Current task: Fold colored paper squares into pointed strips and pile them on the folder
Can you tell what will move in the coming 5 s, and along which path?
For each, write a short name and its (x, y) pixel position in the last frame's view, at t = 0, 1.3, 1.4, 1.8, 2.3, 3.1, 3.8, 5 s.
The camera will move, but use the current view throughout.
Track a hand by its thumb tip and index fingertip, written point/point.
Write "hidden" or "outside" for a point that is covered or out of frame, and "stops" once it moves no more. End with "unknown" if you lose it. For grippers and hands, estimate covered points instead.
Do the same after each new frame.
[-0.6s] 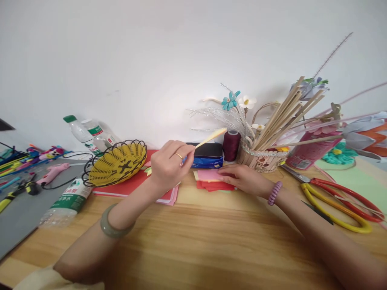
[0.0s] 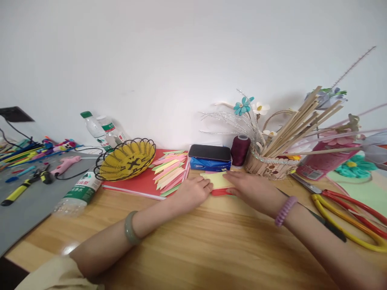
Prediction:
yellow paper square: (216, 180) (222, 210) stops
left hand: (209, 188)/(210, 185) (210, 217)/(210, 219) (210, 215)/(209, 219) (202, 211)/(204, 206) (207, 206)/(209, 212) (203, 203)/(209, 210) (202, 203)/(210, 210) (213, 222)/(221, 213)
right hand: (229, 187)/(225, 180) (239, 216)/(236, 222) (238, 214)/(238, 221) (238, 211)/(242, 215) (238, 214)/(243, 216) (240, 214)/(242, 212) (243, 212)/(244, 211) (253, 230)/(232, 215)

